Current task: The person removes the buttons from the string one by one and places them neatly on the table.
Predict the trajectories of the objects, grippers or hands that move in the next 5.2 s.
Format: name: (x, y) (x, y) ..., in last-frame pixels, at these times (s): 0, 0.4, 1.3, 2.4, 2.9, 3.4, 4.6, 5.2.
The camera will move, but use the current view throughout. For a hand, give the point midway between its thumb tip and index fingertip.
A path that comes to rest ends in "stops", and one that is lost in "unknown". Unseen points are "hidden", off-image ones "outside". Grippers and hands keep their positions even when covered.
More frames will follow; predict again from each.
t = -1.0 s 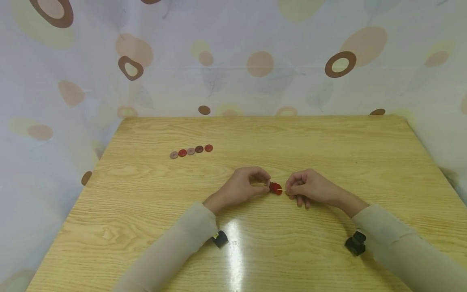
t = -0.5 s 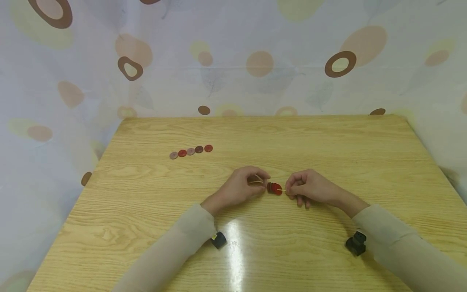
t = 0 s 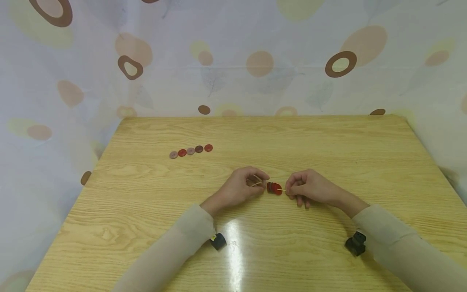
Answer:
pale mauve button: (264, 183) (263, 183) (259, 183) (252, 181) (250, 181) (248, 180) (244, 180) (240, 180)
left hand: (270, 183) (269, 182) (265, 181) (259, 181) (257, 181) (254, 180) (250, 179) (247, 179)

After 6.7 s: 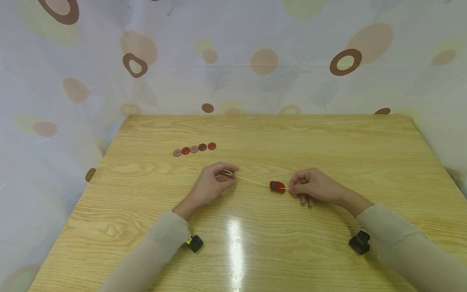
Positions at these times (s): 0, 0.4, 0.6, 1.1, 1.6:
pale mauve button: (235, 175) (232, 174) (230, 174) (229, 172) (226, 168)
left hand: (241, 175) (239, 174) (238, 174) (235, 173) (233, 170)

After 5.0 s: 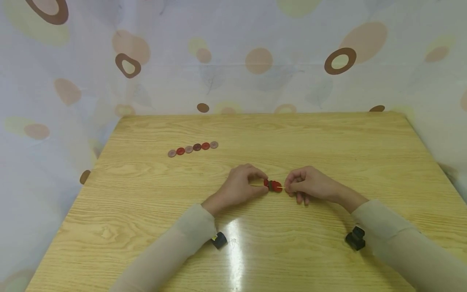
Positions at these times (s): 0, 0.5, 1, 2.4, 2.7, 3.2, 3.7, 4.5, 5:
red button: (266, 183) (270, 182) (266, 181) (256, 180) (254, 179) (252, 179) (247, 178) (242, 177) (239, 177)
left hand: (272, 183) (277, 182) (273, 181) (263, 179) (261, 179) (259, 178) (255, 178) (250, 177) (247, 176)

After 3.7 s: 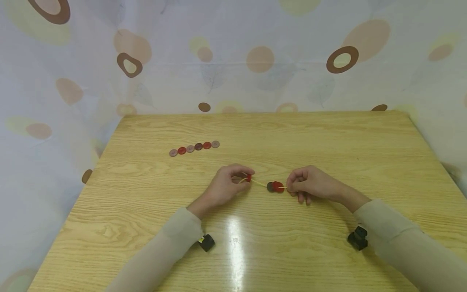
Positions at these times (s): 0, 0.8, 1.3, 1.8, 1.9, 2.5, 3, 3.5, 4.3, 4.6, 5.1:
red button: (249, 178) (243, 177) (240, 176) (237, 176) (237, 176) (233, 175) (231, 174) (230, 174) (227, 173) stops
left hand: (257, 177) (251, 176) (248, 176) (245, 176) (244, 176) (241, 175) (239, 174) (237, 173) (235, 172) stops

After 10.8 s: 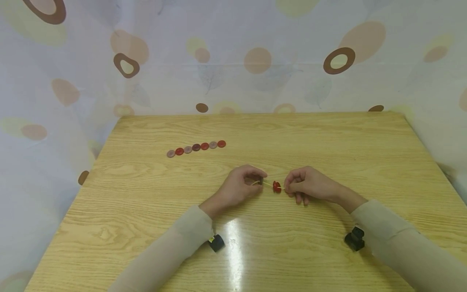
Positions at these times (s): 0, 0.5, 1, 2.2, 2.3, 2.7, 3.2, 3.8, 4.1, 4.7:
dark brown button: (261, 181) (259, 180) (256, 180) (250, 179) (249, 179) (246, 178) (243, 178) (239, 177) (237, 177) (232, 176)
left hand: (269, 180) (266, 180) (263, 179) (258, 178) (257, 178) (255, 177) (251, 177) (247, 177) (245, 176) (240, 175)

